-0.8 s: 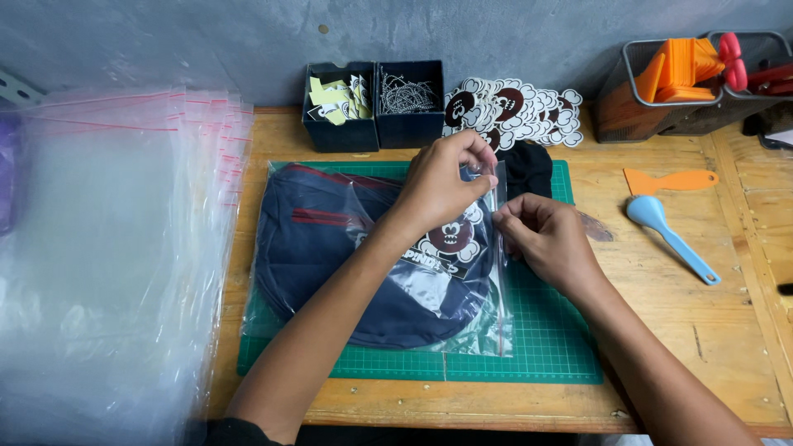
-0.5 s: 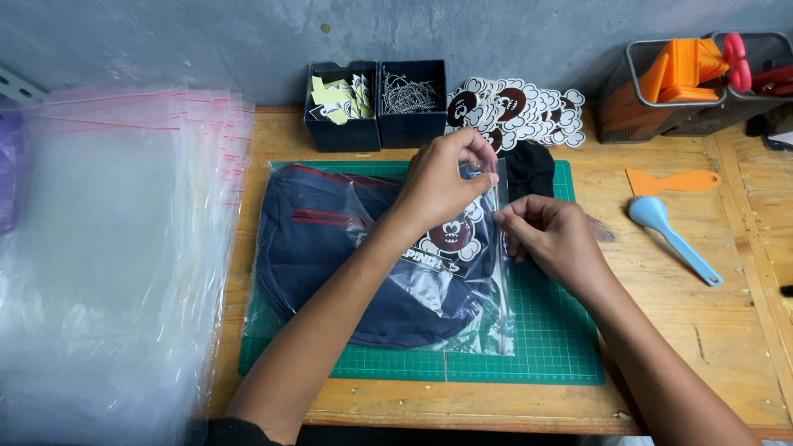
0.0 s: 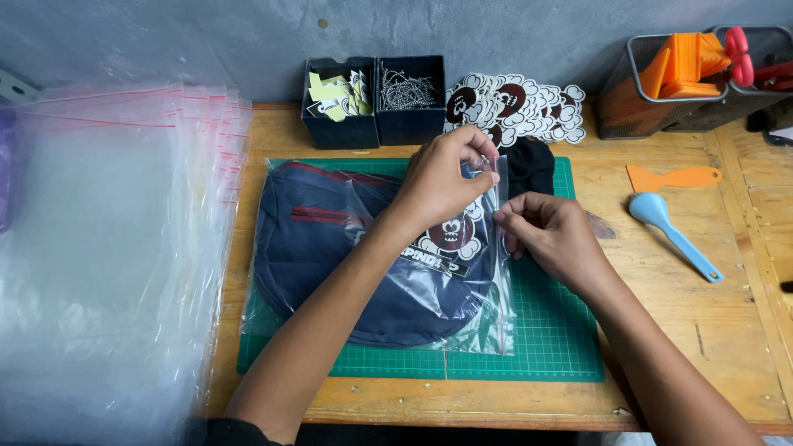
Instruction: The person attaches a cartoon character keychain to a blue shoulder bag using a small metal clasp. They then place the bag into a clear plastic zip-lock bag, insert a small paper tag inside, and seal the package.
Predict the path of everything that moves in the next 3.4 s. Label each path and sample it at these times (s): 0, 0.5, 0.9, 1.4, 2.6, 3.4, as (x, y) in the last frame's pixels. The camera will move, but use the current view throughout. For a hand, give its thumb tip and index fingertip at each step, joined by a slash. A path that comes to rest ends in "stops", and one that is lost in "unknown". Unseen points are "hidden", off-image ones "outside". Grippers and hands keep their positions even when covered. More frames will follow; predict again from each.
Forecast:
left hand: (492, 176)/(500, 158) (491, 185)/(501, 159) (492, 189)/(504, 161) (489, 155)/(484, 119) (479, 168)/(483, 142) (484, 187)/(467, 137)
right hand: (499, 216)/(497, 224) (501, 222)/(499, 228) (502, 210)/(499, 223) (498, 229)/(498, 232) (492, 240)/(490, 249) (497, 285)/(540, 289)

